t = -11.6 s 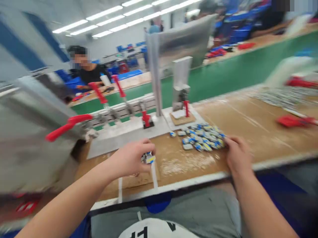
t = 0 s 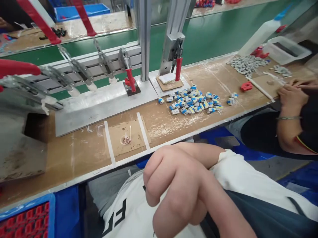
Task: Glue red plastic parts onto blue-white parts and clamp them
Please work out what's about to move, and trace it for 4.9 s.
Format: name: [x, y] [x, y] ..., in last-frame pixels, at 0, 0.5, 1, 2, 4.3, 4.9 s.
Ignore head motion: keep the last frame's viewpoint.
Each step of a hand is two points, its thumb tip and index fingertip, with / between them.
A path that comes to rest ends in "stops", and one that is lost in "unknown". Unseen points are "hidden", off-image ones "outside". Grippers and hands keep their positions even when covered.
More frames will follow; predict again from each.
pile of blue-white parts: [193, 102] [193, 102] [193, 102] [198, 97] [194, 103] [194, 103]
red plastic part: hidden hidden hidden hidden outside [87, 146]

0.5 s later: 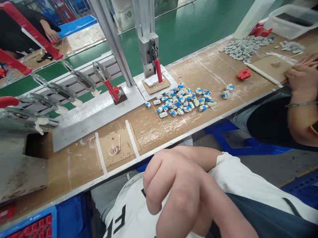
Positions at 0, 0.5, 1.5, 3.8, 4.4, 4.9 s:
red toggle clamp handle: [112, 91] [112, 91] [112, 91] [112, 91] [112, 91] [103, 84]
red plastic part: hidden hidden hidden [4, 223] [80, 160] [76, 154]
red plastic part: hidden hidden hidden hidden [72, 159] [64, 155]
thin glue stick: hidden hidden hidden hidden [114, 132] [108, 87]
right hand: outside outside/[197, 237] [204, 87]/[204, 82] [114, 127]/[111, 124] [107, 134]/[113, 135] [96, 97]/[112, 88]

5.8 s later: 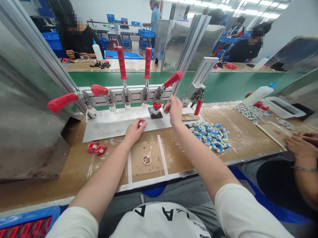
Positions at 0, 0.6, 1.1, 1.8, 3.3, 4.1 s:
red and blue-white assembly: [157, 106] [156, 109] [164, 105] hidden hidden hidden
red plastic part: [141, 123] [142, 124] [143, 124] [141, 123] [146, 135] [145, 136]
left hand: [146, 122]/[145, 123] [147, 123]/[147, 124] [148, 124]/[146, 124] [150, 123]/[146, 119] [151, 140]/[150, 133] [151, 140]/[150, 133]
right hand: [173, 90]/[169, 98] [153, 109]/[157, 110] [160, 106]/[164, 105] [155, 132]/[161, 137] [155, 127]/[162, 135] [156, 129]/[163, 134]

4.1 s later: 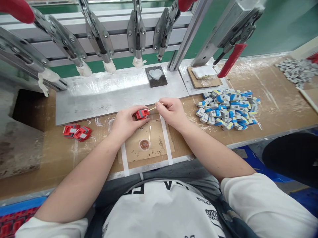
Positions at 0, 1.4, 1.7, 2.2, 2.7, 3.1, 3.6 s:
red plastic part: [141, 114] [138, 109] [137, 108] [137, 107] [131, 103] [136, 106] [134, 112]
blue-white plastic part: hidden hidden [202, 109] [182, 103] [153, 93] [145, 101] [146, 103]
thin glue stick: [152, 108] [148, 139] hidden hidden hidden hidden hidden
left hand: [149, 119]/[147, 109] [149, 117]/[145, 102] [146, 115]/[143, 100] [147, 113]/[144, 102] [141, 109]/[136, 97] [148, 114]/[138, 104] [135, 98]/[137, 112]
right hand: [156, 104]/[167, 112] [145, 134]/[156, 131] [195, 111]/[198, 108] [182, 103]/[178, 97] [154, 88]/[151, 91] [145, 102]/[141, 100] [147, 108]/[140, 100]

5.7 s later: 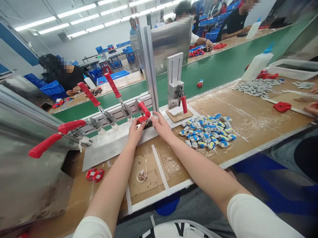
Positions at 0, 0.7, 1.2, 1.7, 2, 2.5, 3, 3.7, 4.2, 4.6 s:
red toggle clamp handle: [144, 109] [142, 113] [143, 120] [146, 118] stops
red plastic part: [99, 176] [99, 176] [99, 176] [99, 176] [99, 176] [99, 175] [89, 176] stops
left hand: [145, 123]/[143, 119] [145, 121]/[143, 117] [145, 120]/[144, 117] [145, 128]/[144, 121] [112, 158]/[112, 153] [102, 178]/[99, 179] [143, 138]/[138, 127] [147, 121]/[144, 115] stops
right hand: [149, 116]/[147, 116] [140, 110]/[141, 113] [144, 123]/[143, 118] [146, 128]/[144, 127] [146, 130]/[142, 128] [150, 126]/[153, 128] [145, 127]/[150, 126] [149, 125]/[147, 124] [146, 126]/[150, 118] [146, 125]/[151, 119]

